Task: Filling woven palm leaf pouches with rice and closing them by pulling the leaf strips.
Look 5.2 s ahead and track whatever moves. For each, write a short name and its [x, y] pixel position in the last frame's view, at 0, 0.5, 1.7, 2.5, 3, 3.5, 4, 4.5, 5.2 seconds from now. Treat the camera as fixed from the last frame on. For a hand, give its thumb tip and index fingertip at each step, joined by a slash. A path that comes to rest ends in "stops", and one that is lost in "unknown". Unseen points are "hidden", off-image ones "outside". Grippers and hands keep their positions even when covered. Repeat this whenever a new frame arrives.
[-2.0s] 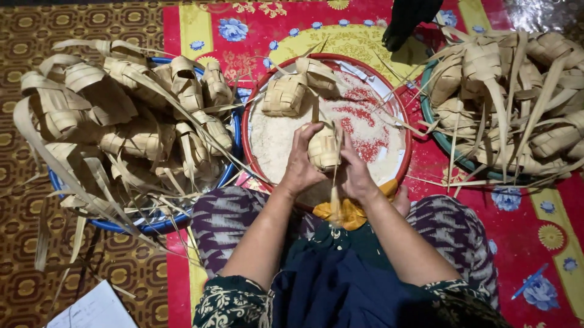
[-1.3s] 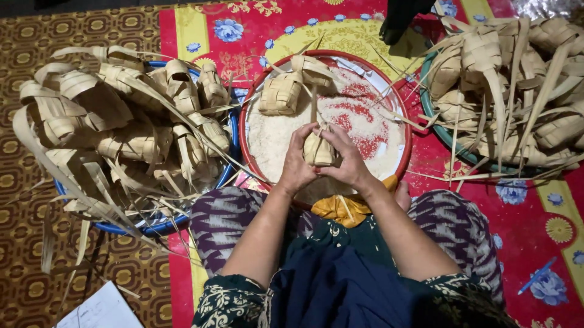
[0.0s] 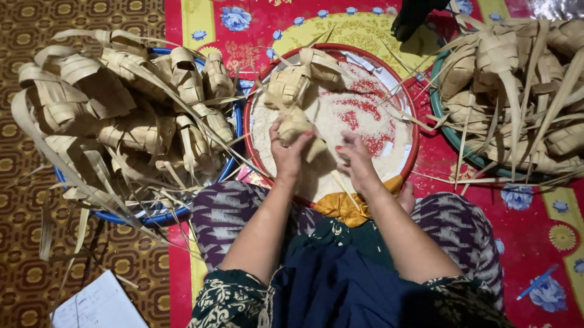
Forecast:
woven palm leaf pouch: [297, 130] [308, 136] [276, 104] [251, 89] [282, 113] [279, 120] stops
woven palm leaf pouch: [497, 51] [497, 51] [497, 51] [497, 51] [497, 51] [501, 46] [450, 57] [328, 148] [324, 148]
left hand: [317, 133]/[284, 117] [285, 124]/[306, 128] [301, 125]/[257, 87] [263, 80]/[231, 64] [292, 118]/[272, 90] [274, 97]/[259, 73] [312, 125]/[305, 112] [326, 175]/[320, 135] [312, 161]/[306, 134]
right hand: [337, 148]/[343, 131] [326, 158]/[330, 122] [315, 98]/[310, 96] [295, 161]/[292, 136] [330, 154]/[327, 156] [472, 67]/[499, 40] [470, 68]/[473, 36] [356, 143]/[362, 122] [361, 151]/[363, 143]

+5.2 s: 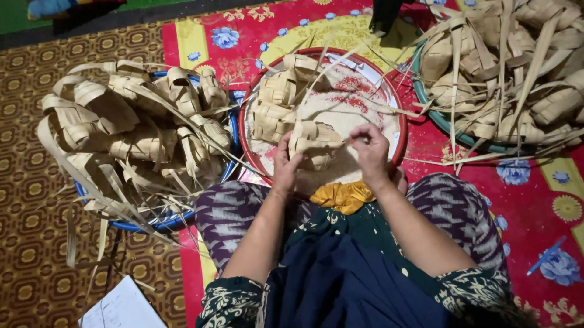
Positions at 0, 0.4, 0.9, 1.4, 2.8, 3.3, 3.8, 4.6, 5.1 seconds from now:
woven palm leaf pouch: [315, 142] [312, 142] [315, 154] [317, 148] [327, 161] [314, 151] [318, 146] [319, 147] [313, 144]
left hand: [305, 156]/[297, 131] [294, 145]/[284, 130] [326, 164]/[304, 133] [336, 167]/[302, 130] [345, 189]/[323, 130] [332, 172]/[310, 125] [340, 159]/[315, 122] [338, 163]/[313, 122] [338, 166]/[317, 123]
right hand: [350, 141]/[350, 133] [317, 161]/[325, 131] [320, 152]/[322, 129] [317, 135]/[314, 136] [326, 134]/[320, 139] [371, 112]/[360, 117] [348, 121]/[342, 124] [317, 132]/[317, 122] [338, 106]/[334, 104]

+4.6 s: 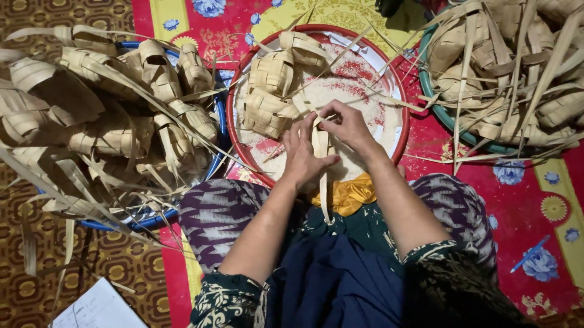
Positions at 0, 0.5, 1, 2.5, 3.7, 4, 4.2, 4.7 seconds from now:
right hand: [317, 125]/[318, 114] [342, 97]/[337, 93] [345, 115]/[335, 114] [361, 77]/[348, 87] [355, 84]/[339, 88] [355, 56]/[337, 72] [356, 59]/[334, 73] [338, 103]/[322, 108]

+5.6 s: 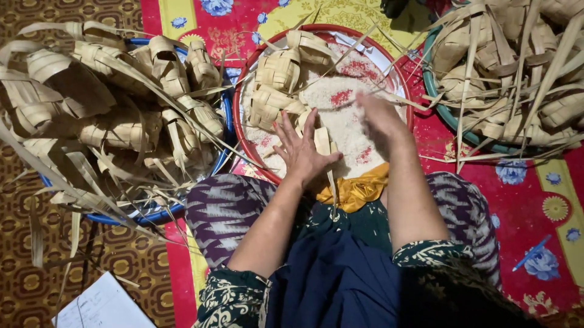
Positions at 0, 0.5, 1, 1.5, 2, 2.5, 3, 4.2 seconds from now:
right hand: [350, 103]/[357, 112] [357, 105]/[343, 108] [366, 52]/[354, 65] [327, 114]/[334, 120] [365, 59]/[350, 72] [371, 65]/[350, 66] [343, 117]/[330, 120] [329, 121]/[334, 128]

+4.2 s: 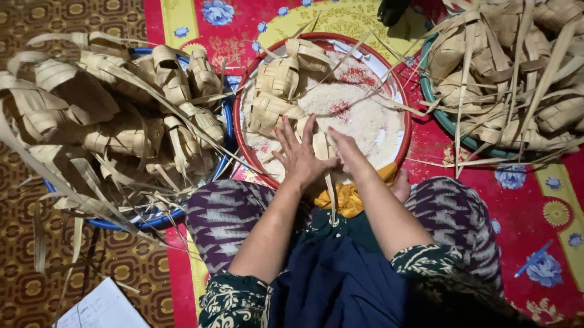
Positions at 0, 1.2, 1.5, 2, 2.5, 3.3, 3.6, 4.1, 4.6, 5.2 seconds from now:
right hand: [328, 125]/[334, 133] [335, 124]/[349, 106] [348, 112]/[356, 96] [316, 127]/[312, 121] [354, 81]/[340, 87] [336, 145]/[343, 149] [346, 117]/[335, 118] [352, 63]/[335, 72] [303, 125]/[317, 146] [333, 116]/[327, 105]

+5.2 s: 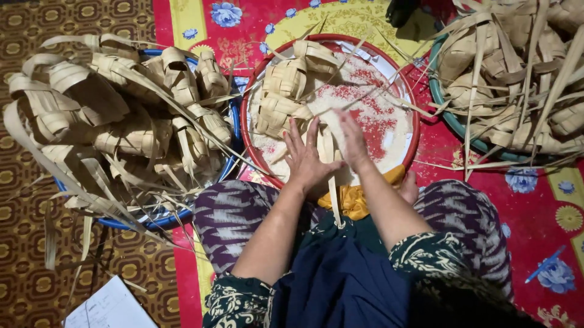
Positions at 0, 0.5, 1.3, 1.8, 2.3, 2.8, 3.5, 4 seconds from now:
woven palm leaf pouch: [324, 145] [323, 146] [324, 145] [322, 144] [324, 145] [323, 148] [318, 148] [311, 142]
left hand: [345, 166]/[317, 118] [346, 164]/[320, 117] [346, 164]/[320, 115] [345, 165]/[319, 117] [347, 165]/[317, 118] [344, 165]/[314, 121] [339, 167]/[312, 120] [326, 162]/[316, 125]
right hand: [341, 119]/[335, 107] [372, 79]/[357, 84] [324, 140]/[331, 152] [358, 87]/[348, 97] [340, 85]/[335, 92] [318, 127]/[320, 138] [311, 142]/[310, 140] [339, 176]/[327, 158]

